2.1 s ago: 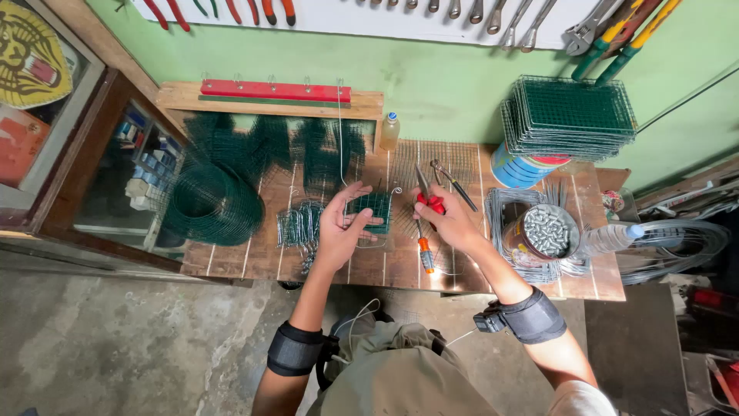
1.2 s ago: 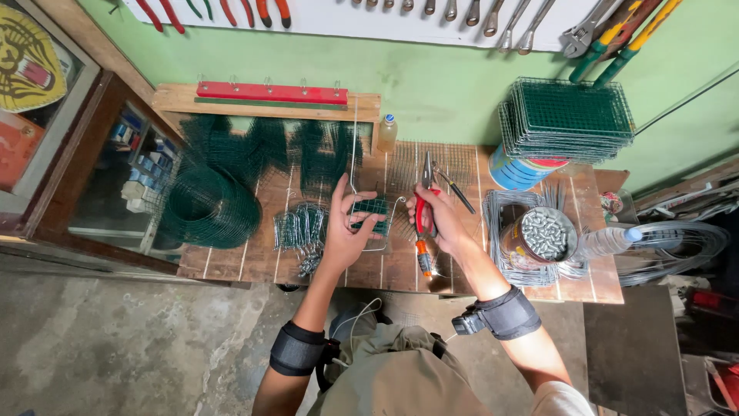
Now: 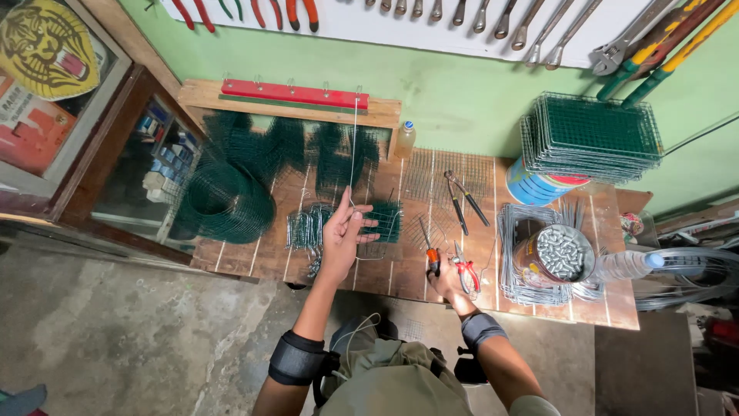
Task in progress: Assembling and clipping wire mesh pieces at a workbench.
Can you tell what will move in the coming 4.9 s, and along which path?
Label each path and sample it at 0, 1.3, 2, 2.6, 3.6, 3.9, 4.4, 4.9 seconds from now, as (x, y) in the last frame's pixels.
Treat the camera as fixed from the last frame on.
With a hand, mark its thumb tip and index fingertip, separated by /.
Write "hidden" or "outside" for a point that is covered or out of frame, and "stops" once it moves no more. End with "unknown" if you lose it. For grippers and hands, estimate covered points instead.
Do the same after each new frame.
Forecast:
wire frame with mesh panel: (366, 231) (331, 239) (323, 238) (319, 241) (293, 240) stops
orange and black screwdriver: (433, 255) (363, 230) (328, 237) (324, 239) (280, 242) (291, 247) (298, 257) (304, 258)
left hand: (359, 214)/(348, 188) (323, 221)/(319, 192) (318, 224)/(315, 194) (314, 224)/(314, 192) (297, 213)/(299, 201) stops
right hand: (429, 273)/(437, 247) (393, 241)/(392, 212) (379, 244)/(374, 216) (378, 244)/(377, 214) (353, 243)/(339, 222) (356, 244)/(342, 223) (350, 251)/(338, 232) (357, 242)/(341, 232)

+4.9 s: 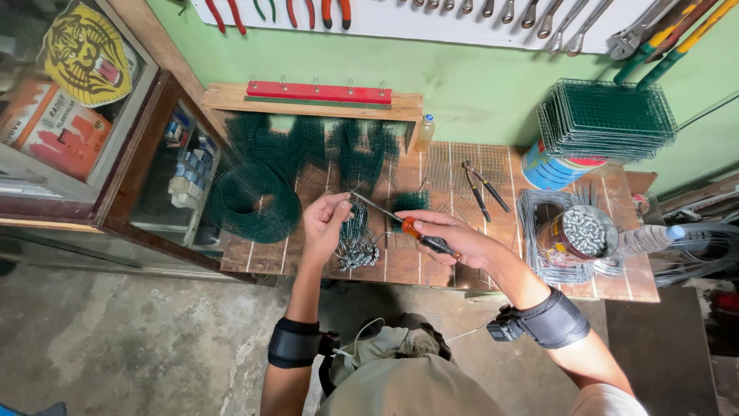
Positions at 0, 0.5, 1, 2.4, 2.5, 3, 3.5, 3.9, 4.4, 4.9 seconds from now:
wire frame with mesh panel: (345, 229) (344, 231) (346, 232) (346, 233) (347, 235) (349, 226) (343, 223) (344, 217) (345, 215) (367, 202)
orange and black screwdriver: (411, 226) (410, 225) (410, 226) (431, 191) (423, 192) (427, 186) (421, 195) (407, 205) (430, 191) (445, 185)
left hand: (347, 204)/(349, 197) (344, 203)/(346, 194) (342, 205)/(346, 196) (347, 202)/(353, 195) (357, 207)/(365, 201) (341, 197)/(341, 178) (363, 230)/(352, 181) (361, 220)/(356, 213) (360, 219)/(349, 189) (411, 203)/(404, 193)
right hand: (418, 224)/(397, 218) (417, 226)/(400, 211) (411, 240)/(394, 215) (440, 205)/(433, 182) (419, 208)/(423, 196) (401, 204)/(410, 197) (395, 215)/(412, 204) (389, 219)/(401, 209) (404, 210)/(418, 200) (424, 193)/(434, 188)

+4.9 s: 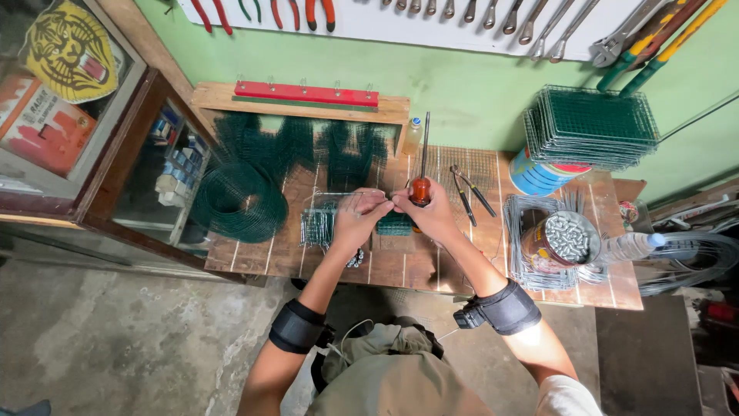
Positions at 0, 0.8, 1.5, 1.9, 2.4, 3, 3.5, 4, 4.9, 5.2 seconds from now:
wire frame with mesh panel: (344, 205) (342, 196) (347, 209) (348, 211) (352, 212) (362, 221) (358, 229) (359, 232) (357, 224) (356, 225)
orange and black screwdriver: (420, 188) (449, 210) (448, 209) (447, 208) (453, 202) (453, 204) (435, 221) (437, 230) stops
left hand: (388, 206)/(382, 196) (385, 182)/(386, 174) (391, 185)/(389, 178) (389, 184)/(387, 177) (392, 185)/(389, 177) (391, 186)/(390, 180) (388, 187)/(386, 178) (393, 188)/(390, 181) (387, 185)/(385, 178) (385, 185)/(384, 178)
right hand: (400, 196)/(409, 191) (452, 220)/(443, 199) (454, 217)/(444, 200) (453, 215)/(441, 199) (449, 215)/(445, 191) (453, 222)/(434, 196) (435, 227)/(419, 202) (444, 226)/(421, 217) (448, 218)/(424, 215) (448, 218)/(423, 216)

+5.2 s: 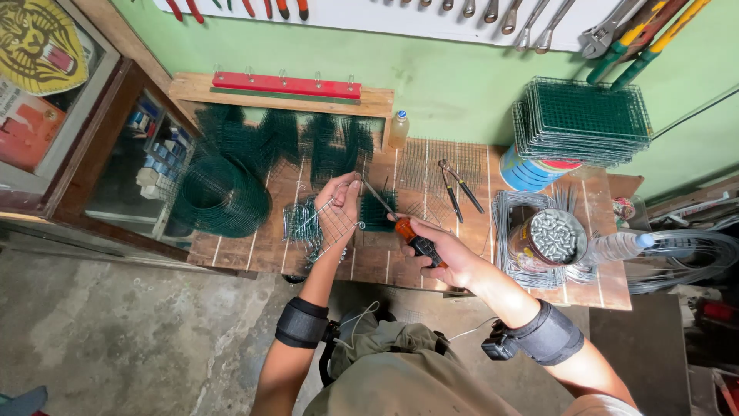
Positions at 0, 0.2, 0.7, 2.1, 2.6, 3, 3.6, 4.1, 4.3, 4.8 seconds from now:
wire frame with mesh panel: (327, 224) (325, 221) (327, 225) (308, 190) (316, 202) (304, 219) (298, 217) (286, 208) (287, 219) (307, 181)
orange and black screwdriver: (405, 229) (405, 229) (404, 231) (426, 214) (399, 172) (383, 172) (376, 186) (377, 196) (395, 212) (439, 242)
left hand: (357, 182)/(356, 176) (354, 181)/(353, 173) (357, 183)/(356, 175) (351, 187)/(352, 174) (371, 201)/(370, 191) (356, 202)/(354, 195) (348, 203)/(346, 197) (330, 208)/(328, 189) (332, 207)/(335, 198) (347, 202)/(327, 171)
right hand: (416, 219)/(392, 216) (415, 222)/(392, 218) (413, 223)/(391, 217) (430, 228)/(432, 218) (382, 191)/(388, 182) (366, 185)/(375, 180) (361, 202)/(375, 190) (376, 196)/(379, 196) (401, 214)/(398, 214) (430, 249)/(434, 245)

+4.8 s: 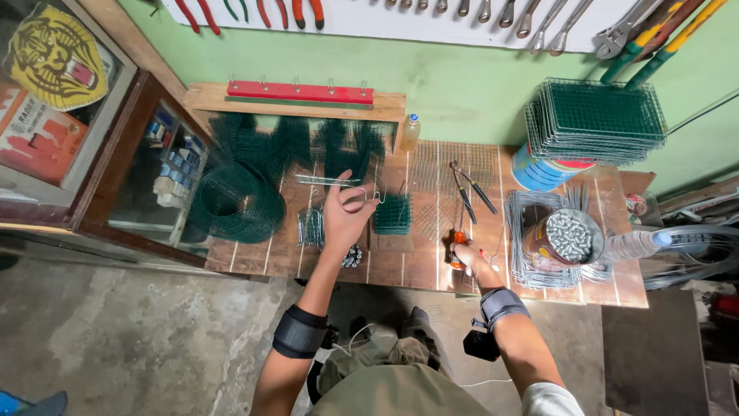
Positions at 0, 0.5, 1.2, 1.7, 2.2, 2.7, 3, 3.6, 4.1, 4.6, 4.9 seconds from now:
wire frame with mesh panel: (331, 183) (374, 173) (399, 174) (408, 179) (407, 185) (408, 191) (410, 194) (412, 194) (426, 187) (427, 194) (444, 220)
orange and black screwdriver: (458, 240) (460, 238) (472, 231) stops
small metal spring: hidden hidden hidden hidden hidden hidden hidden hidden (625, 159) (598, 156) (557, 152)
left hand: (372, 203)/(350, 172) (418, 191)/(393, 161) (441, 185)/(423, 160) (452, 187)/(433, 162) (451, 193)/(433, 167) (449, 198)/(429, 172) (451, 202)/(431, 176) (453, 202)/(434, 175) (472, 197)/(454, 168) (471, 198)/(454, 170) (484, 198)/(474, 170)
right hand: (446, 247)/(450, 243) (454, 253)/(464, 244) (508, 214)/(505, 213) (563, 230)/(561, 224) (565, 228)/(564, 227) (568, 229)/(568, 220) (553, 223)/(561, 219) (559, 219)/(568, 219) (628, 167)/(629, 151) (599, 164)/(609, 148) (564, 160)/(564, 143)

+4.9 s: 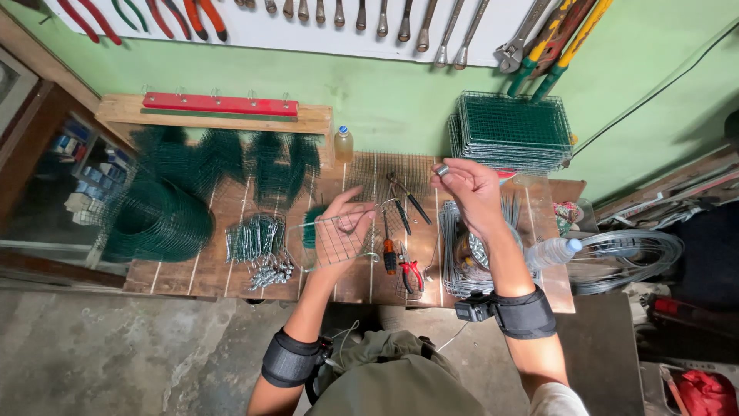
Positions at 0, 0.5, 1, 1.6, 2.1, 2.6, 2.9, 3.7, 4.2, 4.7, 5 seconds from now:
wire frame with mesh panel: (331, 239) (335, 252) (326, 256) (324, 252) (316, 257) (321, 253) (326, 251) (311, 264) (259, 273) (236, 277) (229, 274)
small metal spring: (442, 170) (408, 181) hidden hidden hidden hidden hidden hidden hidden hidden hidden
small metal spring: hidden hidden hidden hidden hidden hidden (453, 173) (392, 181) (333, 190) (302, 196) (274, 217)
left hand: (372, 216)/(361, 188) (374, 215)/(367, 191) (361, 218)/(354, 195) (356, 219)/(348, 195) (350, 221)/(341, 198) (360, 212)/(351, 188) (366, 209)/(358, 185) (356, 217)/(349, 190) (302, 225)/(303, 217) (270, 230)/(272, 221) (264, 225)/(265, 219)
right hand: (449, 177)/(447, 161) (416, 188)/(413, 173) (472, 204)/(476, 202) (501, 232)/(501, 236) (501, 234)/(500, 239) (494, 195)/(501, 196) (458, 181)/(461, 163) (402, 184)/(396, 172) (343, 194)/(338, 181) (309, 204)/(305, 190) (288, 208)/(283, 187)

